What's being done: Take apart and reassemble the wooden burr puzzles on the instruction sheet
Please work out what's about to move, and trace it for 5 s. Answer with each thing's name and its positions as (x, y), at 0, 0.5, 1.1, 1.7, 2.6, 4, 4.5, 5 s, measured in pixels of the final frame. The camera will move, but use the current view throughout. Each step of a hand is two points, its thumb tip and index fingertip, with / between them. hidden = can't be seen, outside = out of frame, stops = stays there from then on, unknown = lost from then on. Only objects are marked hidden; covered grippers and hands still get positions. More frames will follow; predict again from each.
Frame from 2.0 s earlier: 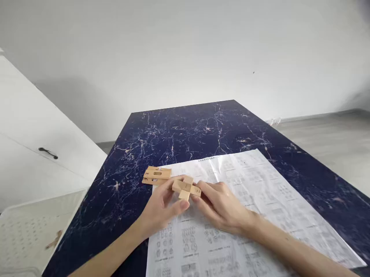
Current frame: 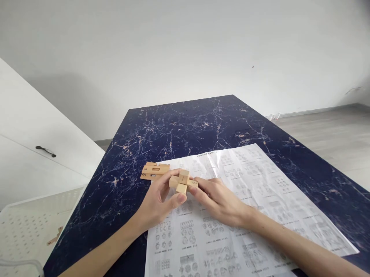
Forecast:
light notched wooden bar: (183, 182) (182, 184) (182, 188) (183, 183) (181, 182) (184, 195) (192, 180) (190, 182)
light notched wooden bar: (176, 181) (179, 185) (178, 188) (174, 182) (174, 181) (178, 202) (187, 181) (184, 183)
left hand: (187, 195)/(191, 175) (172, 179)/(191, 186) (176, 182)/(189, 178) (187, 188)/(187, 176) (178, 176)/(180, 197) (177, 174)/(192, 214) (174, 173)/(191, 206) (198, 202)/(185, 168)
right hand: (189, 186)/(199, 200) (191, 191)/(198, 194) (189, 198)/(201, 201) (191, 188)/(192, 193) (190, 189)/(191, 188) (188, 190)/(184, 196) (196, 171)/(188, 188) (192, 173)/(184, 186)

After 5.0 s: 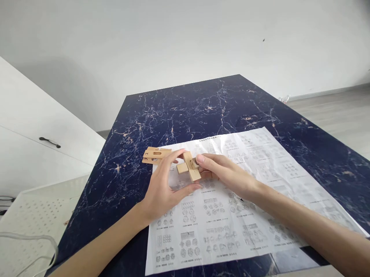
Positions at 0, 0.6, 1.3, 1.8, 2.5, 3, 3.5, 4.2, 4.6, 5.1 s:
light notched wooden bar: (191, 166) (188, 168) (186, 167) (185, 163) (183, 161) (177, 158) (168, 156) (155, 150) (157, 152) (157, 155)
light notched wooden bar: (185, 167) (186, 165) (185, 165) (185, 163) (184, 161) (184, 165) (182, 168) (187, 156) stops
light notched wooden bar with marked end: (195, 163) (193, 161) (191, 159) (190, 158) (189, 156) (187, 160) (185, 162) (191, 152) stops
left hand: (200, 185)/(186, 152) (194, 182)/(182, 150) (192, 178)/(183, 153) (190, 175)/(181, 151) (188, 174)/(181, 150) (185, 171)/(177, 150) (176, 167)/(169, 146) (165, 154)/(157, 145) (166, 160)/(159, 142) (165, 161)/(165, 150)
right hand: (194, 156)/(186, 170) (194, 167)/(195, 172) (194, 169)/(198, 175) (193, 167)/(199, 175) (190, 171)/(200, 176) (188, 173)/(197, 177) (185, 174)/(192, 178) (189, 163)/(193, 167) (189, 163)/(196, 170) (189, 165)/(197, 172)

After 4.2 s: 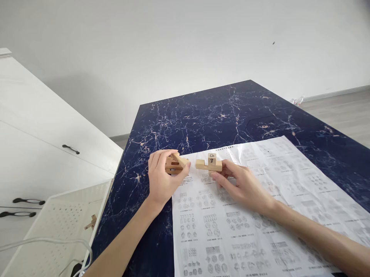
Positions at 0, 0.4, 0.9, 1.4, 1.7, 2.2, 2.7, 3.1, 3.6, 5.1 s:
light notched wooden bar: (180, 161) (179, 161) (181, 166) (180, 173) stops
light notched wooden bar: (208, 165) (208, 166) (207, 167) (205, 178) (213, 185) (210, 182) (206, 180) (184, 161) (189, 175) (189, 179)
light notched wooden bar with marked end: (212, 162) (212, 162) (211, 164) (206, 173) (208, 179) (205, 178) (207, 169) (212, 172) (207, 176) (194, 174)
left hand: (187, 163)/(179, 154) (186, 168)/(179, 151) (186, 170)/(186, 160) (206, 184)/(201, 179) (210, 191)/(204, 185) (209, 186)/(195, 188) (210, 185)/(194, 195) (186, 162)/(178, 173) (192, 175)/(184, 182) (225, 211)/(214, 215)
right hand: (212, 173)/(215, 177) (212, 173)/(219, 180) (213, 175)/(220, 182) (212, 189)/(213, 191) (222, 198)/(218, 206) (215, 193)/(215, 201) (214, 180)/(215, 181) (214, 179)/(220, 180) (212, 185)/(212, 179) (218, 188)/(212, 192)

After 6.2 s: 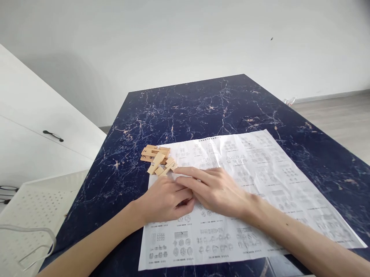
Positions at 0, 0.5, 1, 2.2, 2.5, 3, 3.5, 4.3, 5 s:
left hand: (192, 196)/(188, 202) (192, 196)/(185, 204) (192, 197)/(187, 203) (192, 196)/(185, 204) (192, 196)/(185, 204) (192, 196)/(185, 204) (192, 197)/(185, 205) (188, 193)/(175, 205) (151, 144)/(155, 139)
right hand: (193, 181)/(177, 181) (191, 184)/(176, 184) (193, 184)/(177, 186) (194, 184)/(179, 187) (194, 183)/(179, 187) (193, 184)/(179, 186) (192, 182)/(182, 188) (193, 187)/(199, 197) (192, 185)/(195, 196)

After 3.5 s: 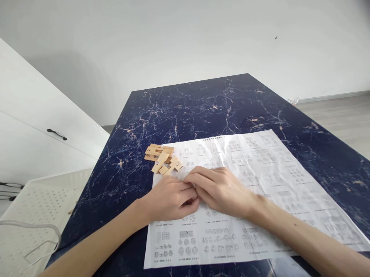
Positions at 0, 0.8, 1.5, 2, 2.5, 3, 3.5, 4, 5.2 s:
flat slotted wooden plate marked 2: (160, 149) (160, 149) (160, 149) (165, 150) (164, 149) (162, 149) (160, 147) (157, 147) (183, 174)
flat slotted wooden plate marked 3: (152, 157) (152, 157) hidden hidden hidden hidden (162, 154) hidden (195, 189)
left hand: (197, 196)/(189, 204) (194, 191)/(180, 204) (155, 142)/(159, 138) (165, 148)/(166, 146) (164, 147)/(162, 148) (162, 146)/(156, 150) (161, 144)/(154, 151) (165, 151)/(152, 148) (196, 175)/(197, 175)
right hand: (197, 181)/(187, 186) (198, 185)/(203, 196) (197, 184)/(200, 195) (196, 184)/(199, 195) (197, 184)/(199, 195) (197, 183)/(199, 195) (197, 184)/(199, 194) (196, 184)/(198, 195) (199, 162)/(196, 176)

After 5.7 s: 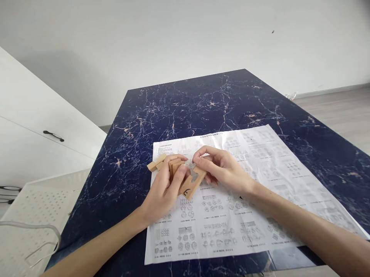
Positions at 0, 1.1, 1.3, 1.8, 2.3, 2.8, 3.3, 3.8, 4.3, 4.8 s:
flat slotted wooden plate marked 2: (176, 167) (184, 179) (183, 180) (177, 173) (178, 157) (178, 155) (180, 156) (182, 158) stops
flat slotted wooden plate marked 3: (194, 182) (200, 164) (200, 165) (200, 163) (198, 152) (197, 159) (196, 163) (199, 165) (200, 166) (195, 167)
flat slotted wooden plate marked 1: (185, 185) (194, 193) (199, 209) stops
left hand: (185, 164)/(187, 161) (191, 180)/(193, 154) (191, 176)/(195, 156) (191, 168)/(197, 167) (180, 165)/(188, 160) (180, 167)/(186, 146) (182, 168)/(186, 145) (186, 171)/(190, 146) (190, 177)/(194, 146) (185, 168)/(187, 145)
right hand: (192, 158)/(195, 167) (203, 145)/(209, 156) (202, 145)/(208, 156) (203, 144)/(209, 156) (201, 149)/(200, 151) (197, 160)/(198, 159) (196, 165)/(196, 162) (195, 168)/(195, 159) (193, 167)/(196, 156) (187, 173)/(190, 159)

